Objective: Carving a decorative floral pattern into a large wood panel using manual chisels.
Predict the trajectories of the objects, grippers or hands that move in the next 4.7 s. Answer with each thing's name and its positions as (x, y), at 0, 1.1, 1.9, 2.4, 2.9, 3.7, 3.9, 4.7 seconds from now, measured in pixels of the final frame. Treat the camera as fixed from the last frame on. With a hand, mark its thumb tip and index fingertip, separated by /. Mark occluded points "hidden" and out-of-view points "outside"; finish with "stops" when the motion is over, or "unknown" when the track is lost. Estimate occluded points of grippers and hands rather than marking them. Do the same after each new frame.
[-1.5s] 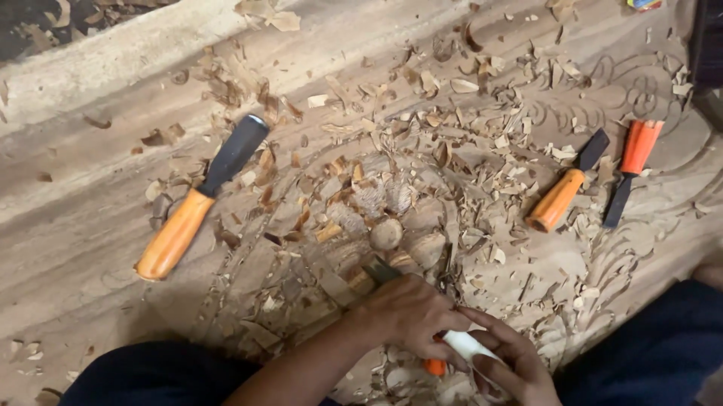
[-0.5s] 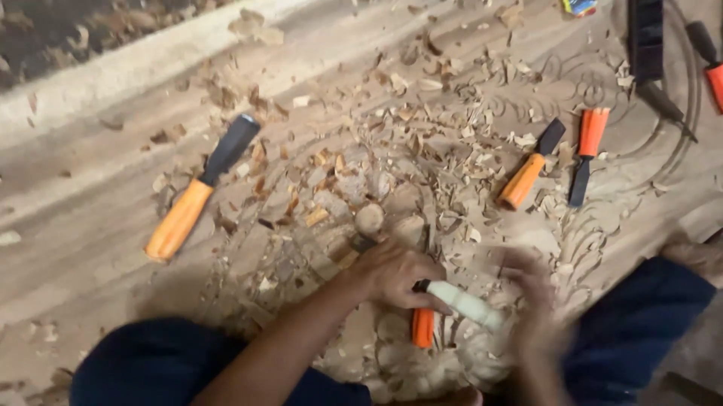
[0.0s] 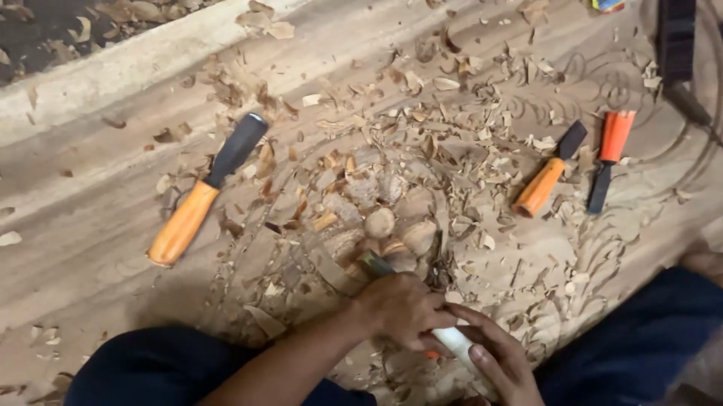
white-handled chisel: (429, 319) (423, 310) (415, 324) (414, 316) (408, 364) (372, 352) (373, 346) (362, 345)
left hand: (443, 361)/(442, 324) (440, 344)/(444, 309) (430, 362)/(428, 331) (432, 353)/(428, 320) outside/(441, 388) (371, 308)/(373, 319) (371, 306)/(372, 318) (369, 296)/(372, 301)
right hand: (472, 347)/(454, 310) (455, 324)/(445, 298) (447, 352)/(443, 318) (440, 341)/(438, 303) outside/(419, 374) outside/(379, 360) (359, 402)/(377, 357) (341, 399)/(366, 352)

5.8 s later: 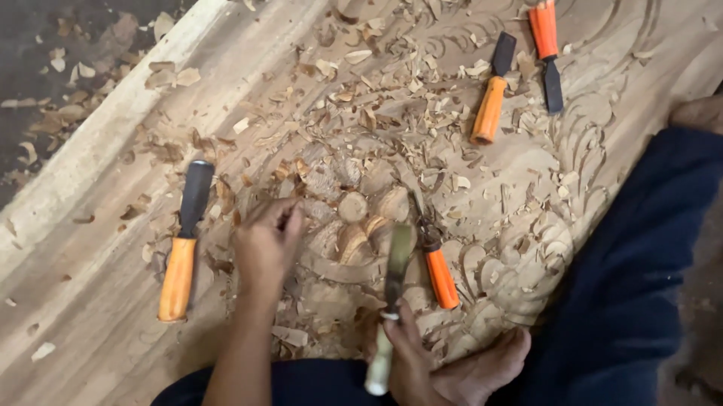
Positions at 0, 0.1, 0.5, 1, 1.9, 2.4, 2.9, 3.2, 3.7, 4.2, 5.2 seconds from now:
white-handled chisel: (390, 310) (372, 313) (341, 328) (338, 320) (331, 316) (335, 310) (355, 310) (351, 317) (342, 310) (336, 297) (456, 313)
left hand: (305, 208)/(304, 212) (320, 228)/(316, 242) (342, 286)/(332, 290) (340, 278)/(335, 284) (341, 269)/(335, 280) (343, 259)/(340, 273) (380, 259)/(384, 268) (360, 274)/(360, 287) (352, 254)/(353, 265) (339, 240)/(345, 254) (373, 293)/(382, 266)
right hand: (388, 321)/(385, 305) (379, 315)/(368, 305) (351, 321)/(331, 318) (350, 313)/(329, 310) (345, 311)/(324, 304) (348, 300)/(328, 293) (349, 305)/(346, 291) (355, 319)/(348, 304) (343, 307)/(339, 285) (349, 295)/(338, 276) (450, 332)/(449, 295)

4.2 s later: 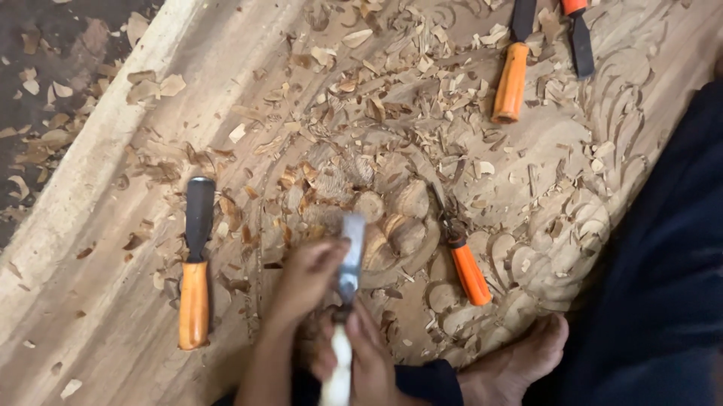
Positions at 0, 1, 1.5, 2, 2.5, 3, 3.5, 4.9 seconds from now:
white-handled chisel: (343, 312) (476, 321) (476, 314) (473, 308) (478, 288) (473, 243) (531, 221) (395, 291)
narrow chisel with bright orange handle: (458, 244) (458, 244) (458, 244) (458, 244) (458, 244) (454, 242) (492, 210) (492, 210)
left hand: (342, 249)/(351, 263) (383, 304)/(391, 273) (402, 278)/(396, 262) (396, 278)/(391, 265) (365, 243)/(344, 201) (378, 239)/(367, 197) (416, 280)/(414, 235) (374, 236)/(370, 248)
right hand: (357, 311)/(345, 289) (471, 344)/(468, 300) (469, 341)/(468, 296) (464, 336)/(466, 289) (458, 324)/(463, 289) (459, 269)/(474, 240) (503, 254)/(525, 228) (410, 316)/(397, 281)

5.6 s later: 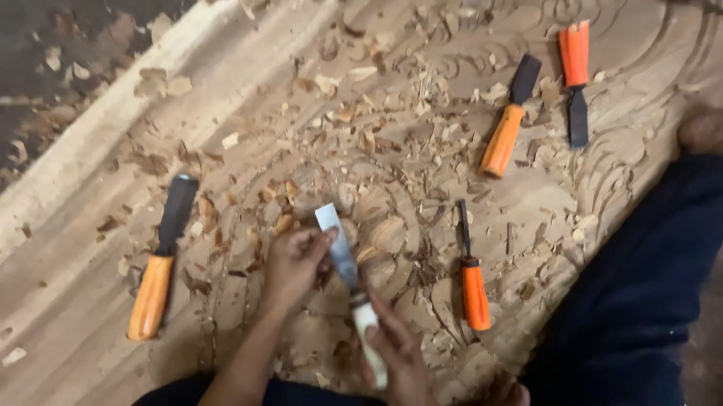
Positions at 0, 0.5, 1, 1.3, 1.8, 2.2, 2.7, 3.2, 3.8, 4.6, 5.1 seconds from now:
white-handled chisel: (356, 295) (358, 330) (358, 329) (360, 286) (358, 328) (345, 339) (355, 329) (363, 335) (371, 292) (382, 329) (384, 333)
left hand: (331, 242)/(337, 249) (355, 282)/(349, 284) (356, 269)/(351, 269) (337, 232)/(342, 233) (352, 279)/(345, 277) (348, 286)/(343, 293) (349, 270)/(351, 275) (356, 284)/(351, 290) (348, 248)/(348, 257) (358, 268)/(360, 272) (364, 278)/(362, 286)
right hand: (371, 340)/(374, 302) (368, 369)/(366, 332) (368, 362)/(364, 324) (373, 331)/(372, 283) (369, 355)/(369, 319) (352, 369)/(350, 334) (363, 352)/(362, 315) (372, 365)/(369, 326) (380, 330)/(378, 291) (391, 343)/(382, 308) (398, 357)/(387, 324)

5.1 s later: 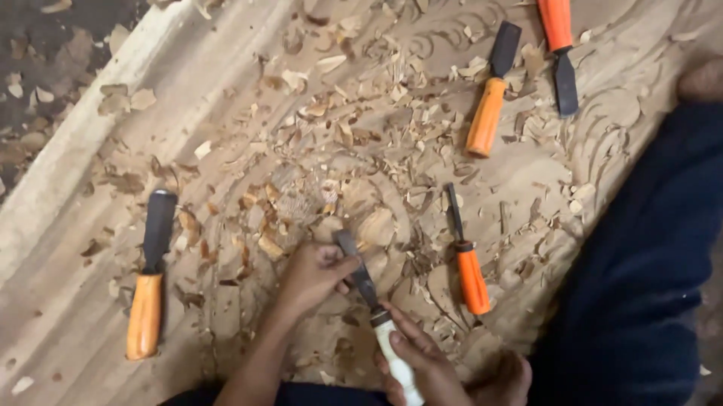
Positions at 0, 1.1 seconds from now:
white-handled chisel: (378, 316) (428, 277)
left hand: (356, 263)/(354, 271) (335, 239)/(346, 221)
right hand: (392, 339)/(381, 307) (421, 311)/(424, 278)

